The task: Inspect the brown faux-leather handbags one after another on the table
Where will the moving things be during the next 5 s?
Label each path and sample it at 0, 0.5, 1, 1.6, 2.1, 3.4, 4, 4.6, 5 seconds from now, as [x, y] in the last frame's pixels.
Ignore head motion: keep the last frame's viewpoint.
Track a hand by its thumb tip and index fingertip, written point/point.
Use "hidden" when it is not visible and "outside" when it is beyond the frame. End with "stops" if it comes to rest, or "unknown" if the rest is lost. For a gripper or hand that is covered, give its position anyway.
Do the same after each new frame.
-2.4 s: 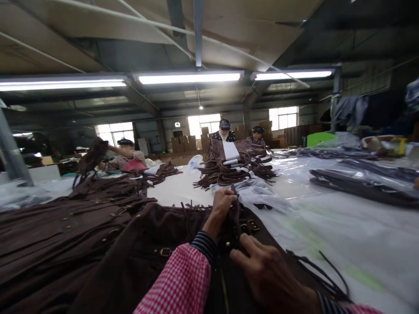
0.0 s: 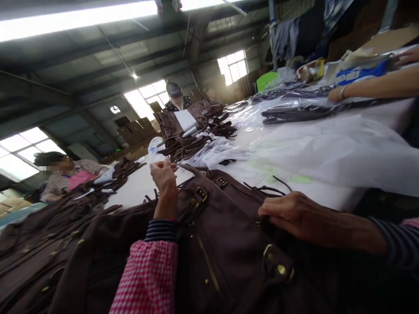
brown faux-leather handbag: [200, 253] [199, 257] [191, 267] [195, 265] [192, 283] [196, 271] [198, 273] [198, 273] [197, 278]
left hand: [169, 158]/[169, 161] [222, 217]/[234, 206] [212, 222]/[216, 227] [179, 269]/[201, 246] [183, 268]/[192, 269] [182, 265]/[193, 265] [181, 268]/[193, 266] [183, 264]/[194, 266] [184, 264]/[194, 265]
right hand: [270, 218]/[265, 226] [273, 226]/[265, 230] [221, 208]/[214, 210] [223, 214]/[223, 210] [199, 218]/[197, 218] [200, 216]/[198, 214] [198, 212]/[196, 212] [207, 213]/[202, 214] [211, 210]/[207, 215]

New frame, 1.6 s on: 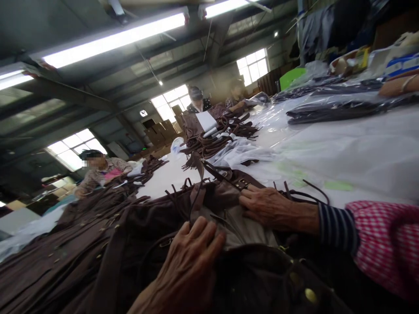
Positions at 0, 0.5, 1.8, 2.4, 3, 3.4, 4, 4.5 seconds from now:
brown faux-leather handbag: [219, 257] [217, 274] [220, 264] [222, 266] [222, 266] [221, 270] [221, 266] [213, 257]
left hand: [205, 258]/[226, 240] [208, 258]/[218, 261] [207, 255]/[218, 257] [207, 258]/[219, 258] [208, 255]/[220, 258] [209, 254]/[219, 257] [233, 251]/[225, 250] [244, 237]/[233, 227]
right hand: [246, 213]/[246, 209] [221, 214]/[219, 214] [222, 212]/[220, 210] [221, 208]/[219, 208] [229, 209]/[225, 211] [234, 208]/[229, 211] [239, 224]/[240, 224] [238, 219]/[240, 220]

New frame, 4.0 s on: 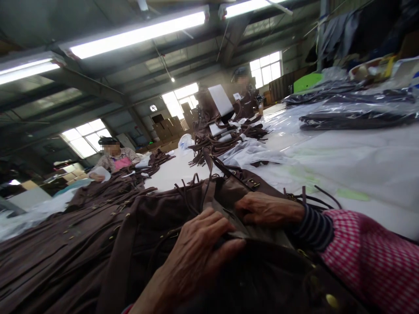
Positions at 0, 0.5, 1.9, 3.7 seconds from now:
brown faux-leather handbag: [229, 257] [221, 248] [225, 264] [225, 250]
left hand: [244, 243]/[234, 242] [254, 232]/[242, 222] [239, 228]/[240, 230] [229, 241]/[241, 228]
right hand: [247, 220]/[249, 220] [246, 215]/[248, 216] [252, 229]/[254, 231] [354, 176]/[361, 180]

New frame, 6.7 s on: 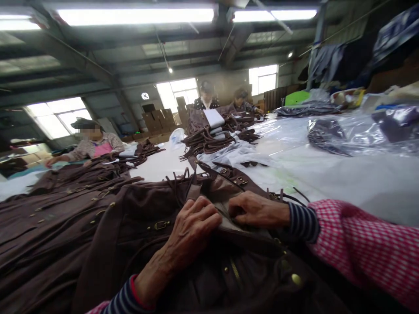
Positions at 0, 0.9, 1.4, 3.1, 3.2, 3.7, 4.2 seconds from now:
brown faux-leather handbag: [206, 253] [208, 232] [205, 236] [206, 251] [207, 250] [209, 254] [205, 257]
left hand: [220, 223]/[220, 225] [218, 200]/[217, 199] [221, 200]/[220, 202] [222, 202]/[222, 203] [222, 202]/[221, 203] [223, 202]/[221, 204] [220, 199]/[219, 202]
right hand: [238, 221]/[236, 224] [225, 201]/[221, 198] [247, 189]/[243, 192] [348, 199]/[371, 205] [310, 205]/[327, 213] [264, 197]/[264, 199] [241, 204]/[245, 206]

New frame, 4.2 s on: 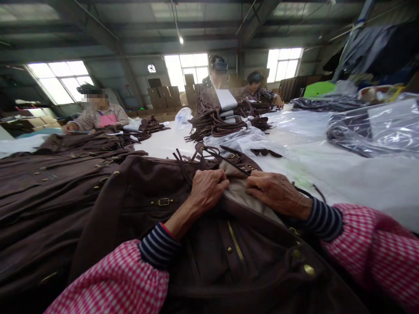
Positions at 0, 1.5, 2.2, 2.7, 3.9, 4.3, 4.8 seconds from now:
brown faux-leather handbag: [206, 235] [208, 229] [207, 222] [217, 239] [213, 227] [207, 228] [207, 234]
left hand: [226, 182]/[225, 186] [223, 190]/[228, 187] [227, 182]/[226, 176] [232, 189]/[238, 184] [237, 189]/[236, 188] [234, 190]/[231, 188] [232, 189]/[227, 187]
right hand: [248, 190]/[252, 192] [237, 192]/[233, 189] [226, 186]/[229, 192] [230, 187]/[235, 188] [274, 158]/[273, 158] [272, 151]/[274, 148] [288, 218]/[295, 223]

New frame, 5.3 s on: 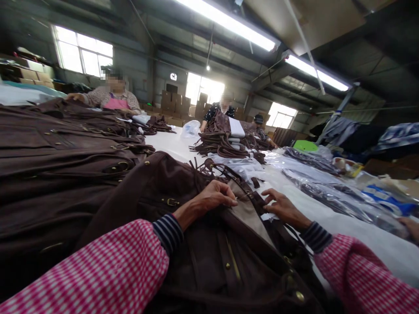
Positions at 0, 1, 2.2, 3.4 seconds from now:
right hand: [262, 206]/[260, 196] [267, 210]/[265, 203] [271, 218]/[275, 222] [271, 226]/[271, 225]

